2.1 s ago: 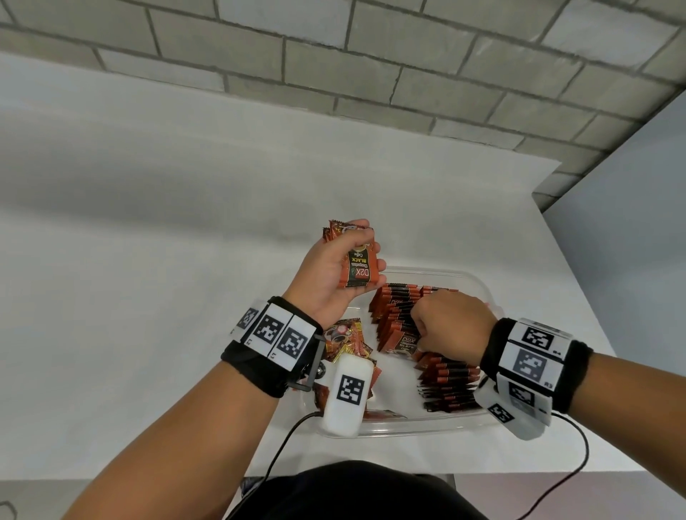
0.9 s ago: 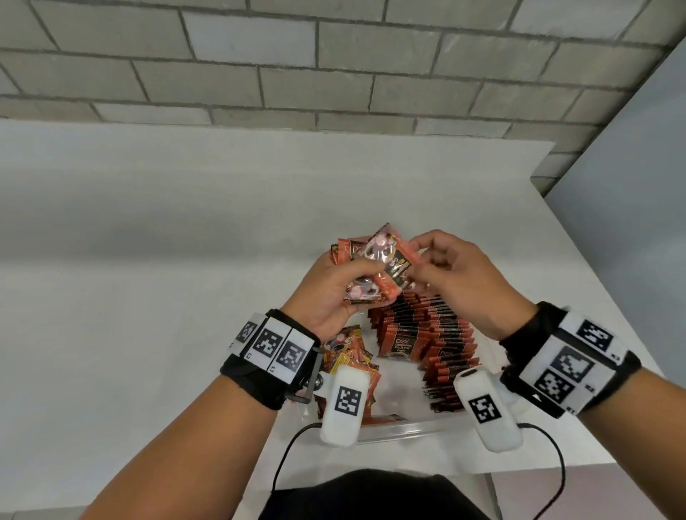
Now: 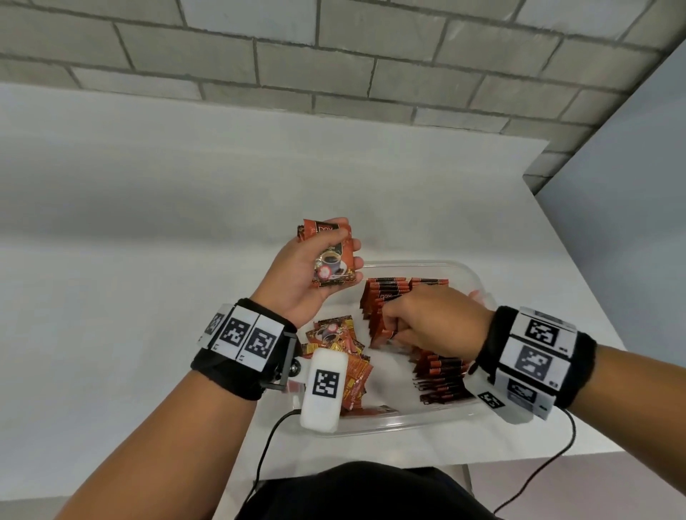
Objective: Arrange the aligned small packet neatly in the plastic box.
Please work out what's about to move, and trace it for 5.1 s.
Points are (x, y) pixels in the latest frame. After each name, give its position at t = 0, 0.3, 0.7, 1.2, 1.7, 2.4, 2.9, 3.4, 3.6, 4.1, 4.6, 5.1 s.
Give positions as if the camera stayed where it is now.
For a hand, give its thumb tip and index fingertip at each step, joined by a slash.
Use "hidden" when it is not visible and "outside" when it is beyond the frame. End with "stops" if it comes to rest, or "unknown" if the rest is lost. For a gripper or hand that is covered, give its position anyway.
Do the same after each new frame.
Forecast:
small stack of orange coffee packets: (329, 253) (321, 251) (321, 252) (320, 252) (323, 254) (362, 271) (366, 286) (324, 258) (322, 257) (320, 257) (321, 258) (329, 262)
orange and black coffee packet: (332, 255) (324, 253) (324, 254) (323, 255) (326, 256) (370, 271) (397, 255) (392, 342) (383, 338) (385, 340) (386, 341) (393, 346)
orange and black coffee packet: hidden hidden hidden hidden hidden hidden (371, 293) (328, 261) (323, 261) (318, 261) (320, 263) (328, 263)
left hand: (347, 230)/(353, 222) (338, 228)/(346, 219) (338, 228)/(348, 221) (336, 228)/(345, 221) (340, 231)/(347, 223) (382, 265)/(386, 243) (394, 279)/(402, 258) (342, 235)/(349, 225) (340, 233)/(346, 223) (336, 234)/(344, 223) (336, 235)/(344, 224) (333, 242)/(348, 232)
right hand: (393, 335)/(389, 331) (390, 330)/(391, 332) (394, 328)/(398, 332) (394, 328)/(398, 330) (395, 327)/(399, 329) (389, 258)/(385, 235) (411, 245)/(410, 225) (402, 337)/(402, 332) (397, 342)/(401, 341) (407, 340)/(418, 341) (408, 334)/(418, 337) (393, 324)/(408, 315)

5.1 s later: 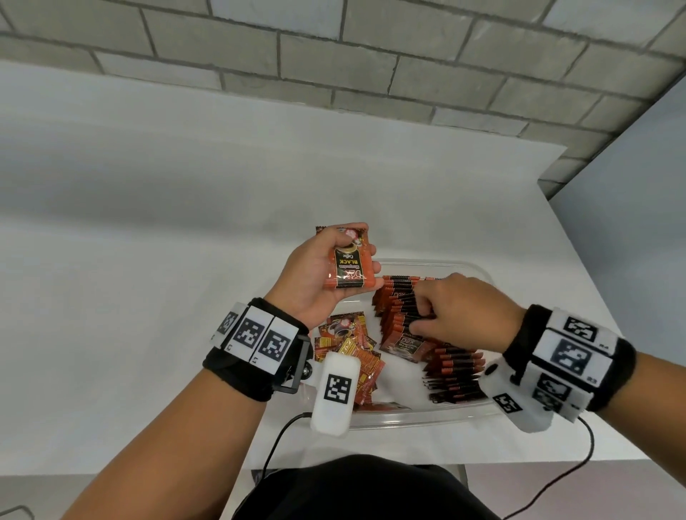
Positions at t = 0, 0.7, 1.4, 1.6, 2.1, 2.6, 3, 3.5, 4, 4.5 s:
small stack of orange coffee packets: (347, 257) (365, 254) (341, 251) (342, 249) (337, 253) (338, 253) (344, 256) (403, 259) (417, 342) (409, 344)
orange and black coffee packet: (349, 258) (405, 246) (420, 309) (402, 336) (397, 338) (398, 339) (402, 342) (412, 347) hidden hidden
left hand: (353, 238)/(368, 229) (392, 254)/(392, 225) (346, 229)/(356, 219) (345, 228)/(357, 217) (342, 230)/(354, 218) (348, 227)/(358, 219) (351, 229)/(360, 225) (397, 252)/(392, 241) (385, 262)/(383, 291) (403, 285)/(379, 314)
right hand: (407, 322)/(423, 314) (406, 268)/(407, 244) (424, 298)/(418, 293) (416, 335)/(408, 328) (424, 343)/(424, 343) (422, 340)/(424, 338) (413, 347)/(421, 332) (413, 276)/(415, 273) (426, 339)/(426, 336) (428, 349)/(440, 351)

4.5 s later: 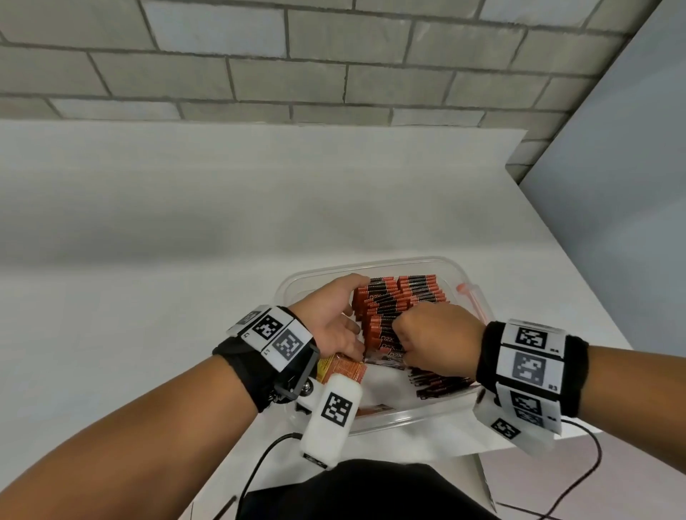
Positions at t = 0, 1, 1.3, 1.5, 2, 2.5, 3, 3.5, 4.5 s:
left hand: (373, 287)/(358, 318) (373, 294)/(370, 317) (374, 292)/(373, 312) (375, 290)/(377, 312) (376, 287)/(382, 310) (376, 287)/(384, 310) (369, 281)/(385, 309) (370, 280)/(382, 304) (371, 275)/(382, 293)
right hand: (406, 347)/(415, 347) (398, 349)/(412, 351) (401, 379)/(419, 380) (399, 374)/(417, 374) (401, 374)/(414, 375) (396, 367)/(398, 372) (411, 306)/(404, 292) (408, 307)/(401, 289) (403, 308)/(398, 294)

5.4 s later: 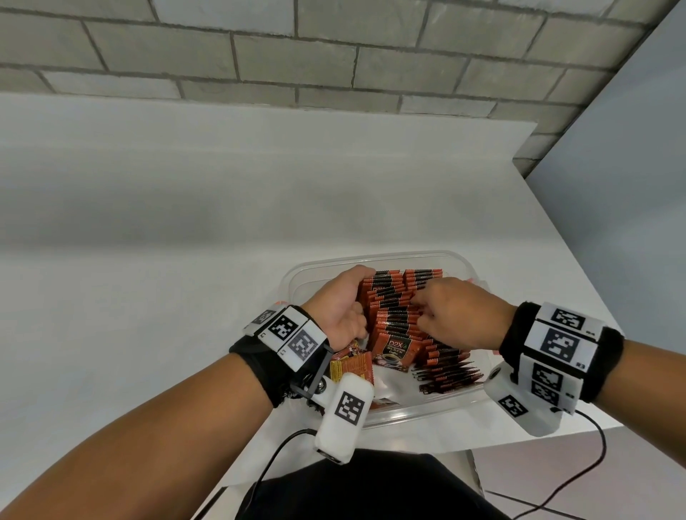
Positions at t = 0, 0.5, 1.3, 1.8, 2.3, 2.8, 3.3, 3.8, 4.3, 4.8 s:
right hand: (416, 314)/(426, 325) (416, 316)/(423, 330) (412, 370)/(427, 372) (407, 376)/(427, 380) (406, 365)/(420, 374) (422, 324)/(417, 327) (418, 324)/(408, 322) (415, 321)/(405, 311) (412, 316)/(400, 299) (408, 310)/(400, 304)

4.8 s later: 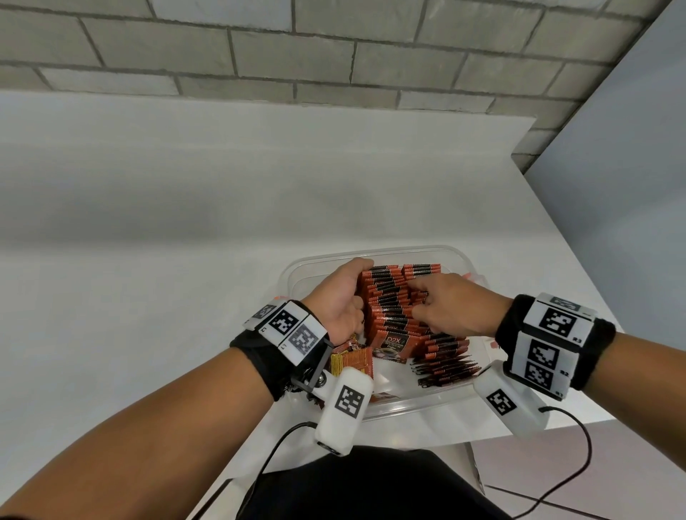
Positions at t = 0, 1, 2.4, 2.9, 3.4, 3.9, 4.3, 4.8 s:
bunch of orange and yellow packets: (353, 360) (333, 364) (360, 276) (375, 269) (384, 263) (381, 252) (384, 257) (373, 247)
left hand: (376, 264)/(388, 287) (272, 267)/(272, 262) (350, 254)/(365, 245) (367, 268)/(390, 253) (383, 275)/(385, 253) (371, 249)/(370, 235) (366, 246)/(373, 237) (381, 252)/(370, 224)
right hand: (407, 304)/(398, 298) (339, 358)/(321, 329) (353, 277)/(337, 245) (385, 280)/(381, 217) (406, 248)/(401, 244) (415, 237)/(397, 232) (408, 243)/(395, 240) (407, 242)/(390, 243)

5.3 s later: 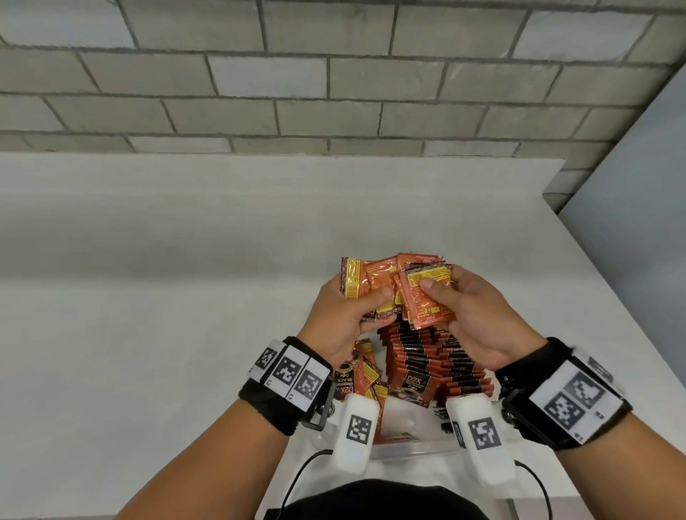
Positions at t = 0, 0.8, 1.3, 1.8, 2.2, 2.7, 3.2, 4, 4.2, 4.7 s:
bunch of orange and yellow packets: (398, 289) (416, 281) (400, 295) (391, 297) (389, 292) (376, 281) (388, 296) (346, 280) stops
orange and black coffee packet: hidden hidden hidden hidden hidden (393, 281) (418, 280) (410, 377) (407, 380) (405, 379)
left hand: (392, 291)/(388, 273) (380, 263)/(402, 262) (410, 276)/(429, 272) (411, 288)/(415, 281) (395, 282)/(411, 272) (392, 274)/(400, 254) (415, 301)/(422, 273) (368, 276)/(368, 255) (367, 269)/(367, 249) (365, 268)/(366, 253)
right hand: (421, 280)/(412, 268) (431, 271)/(417, 260) (397, 282)/(400, 253) (373, 338)/(371, 240) (397, 282)/(393, 241) (407, 309)/(404, 300) (419, 268)/(416, 251) (421, 367)/(431, 365) (417, 379)/(424, 380) (432, 373)/(429, 381)

